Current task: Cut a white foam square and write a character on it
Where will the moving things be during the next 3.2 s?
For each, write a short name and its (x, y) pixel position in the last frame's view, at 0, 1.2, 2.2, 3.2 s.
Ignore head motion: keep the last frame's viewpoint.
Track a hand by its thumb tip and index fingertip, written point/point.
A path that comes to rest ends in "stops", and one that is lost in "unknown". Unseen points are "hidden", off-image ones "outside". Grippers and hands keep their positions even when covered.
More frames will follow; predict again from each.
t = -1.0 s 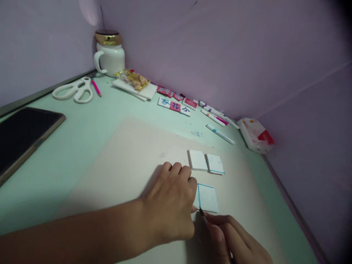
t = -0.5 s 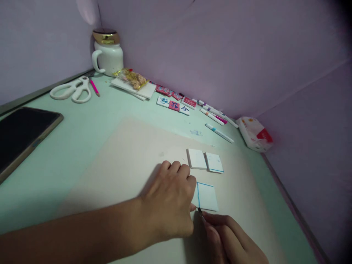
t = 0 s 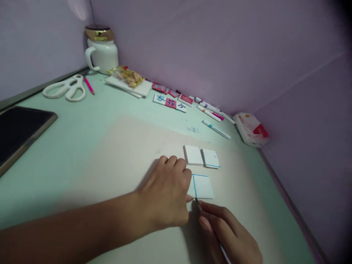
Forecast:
silver craft knife: hidden (213, 240) (279, 234) (255, 212)
white foam square with blue outline: (203, 186) (203, 186) (203, 186) (214, 203)
white foam square with blue outline: (191, 188) (191, 188) (193, 189) (225, 206)
left hand: (187, 194)/(186, 186) (187, 194)/(185, 185) (191, 200)/(191, 182) (196, 197)/(198, 188)

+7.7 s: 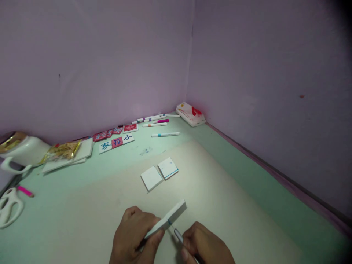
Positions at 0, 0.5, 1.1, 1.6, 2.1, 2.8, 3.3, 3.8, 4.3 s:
silver craft knife: hidden hidden (232, 244) (198, 219) (202, 201) (212, 177) (211, 183) (203, 174) (202, 173)
white foam square with blue outline: (177, 211) (172, 205) (172, 205) (171, 208) (181, 192) (192, 172) (188, 177) stops
white foam square with blue outline: (157, 228) (157, 227) (144, 220) (142, 226) (132, 214) (130, 197) (151, 175) (135, 150) hidden
plain white foam square: (151, 178) (151, 178) (151, 178) (151, 178) (151, 178) (151, 178) (154, 177) (136, 152) hidden
left hand: (158, 229)/(163, 236) (159, 230)/(164, 233) (132, 205)/(134, 196) (131, 232)/(142, 212) (133, 221)/(134, 205) (125, 206)/(131, 192) (155, 178)/(151, 169) (142, 151)/(139, 146) (152, 136)/(148, 131)

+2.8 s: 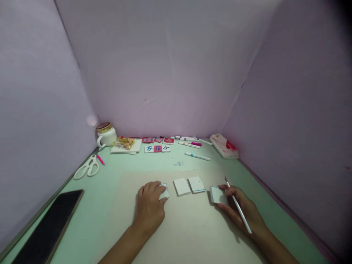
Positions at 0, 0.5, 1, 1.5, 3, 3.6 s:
silver craft knife: (239, 207) (238, 210) (230, 200) (230, 199) (194, 143) (184, 144)
white foam square with blue outline: (218, 195) (215, 197) (214, 197) (215, 199) (185, 143) (178, 143)
white foam square with blue outline: (163, 192) (183, 182) (173, 158) hidden hidden hidden
plain white foam square: (182, 186) (184, 185) (172, 160) hidden (177, 147) (177, 147)
smudged white foam square with blue stripe: (196, 184) (196, 184) (196, 184) (196, 184) (180, 196) (181, 195)
left hand: (159, 197)/(165, 189) (186, 186)/(184, 178) (178, 161)/(176, 156) (188, 152)/(186, 147) (180, 205)/(181, 190) (177, 201)/(182, 188)
right hand: (221, 201)/(228, 198) (219, 204)/(226, 201) (219, 204)/(224, 199) (221, 207)/(226, 197) (186, 143)/(186, 139) (178, 144)/(177, 140)

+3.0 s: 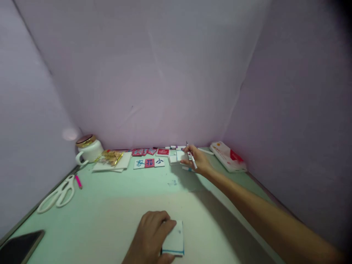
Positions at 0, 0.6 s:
silver craft knife: (191, 156) (180, 157)
white foam square with blue outline: (182, 156) (174, 156)
left hand: (173, 257)/(176, 228) (170, 247)/(176, 225)
right hand: (182, 156)/(182, 151) (173, 157)/(172, 152)

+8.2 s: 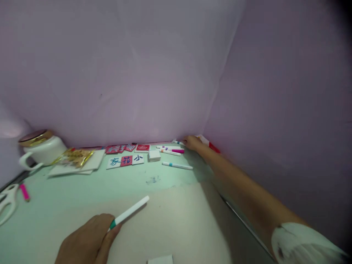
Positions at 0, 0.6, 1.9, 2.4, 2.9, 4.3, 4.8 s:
white marker with green band: (128, 213) (127, 226) (166, 175) (166, 175) (166, 175) hidden hidden
white marker with blue band: (180, 143) (148, 213) (188, 254) (188, 232) (188, 215) (177, 158) (177, 158)
left hand: (117, 227)/(113, 232) (120, 235)/(120, 232) (172, 249)/(169, 235) unknown
right hand: (183, 144)/(184, 140) (156, 210)/(149, 207) unknown

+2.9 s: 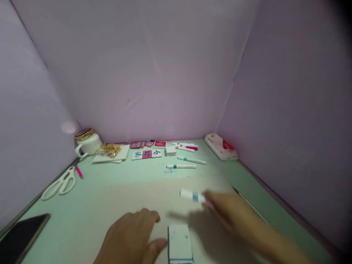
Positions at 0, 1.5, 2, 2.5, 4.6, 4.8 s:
smudged white foam square with blue stripe: (180, 243) (180, 243) (180, 243) (182, 234) (231, 200) (230, 194)
white marker with green band: (181, 166) hidden hidden hidden (266, 218) (263, 211)
white marker with blue band: (201, 199) (191, 154) stops

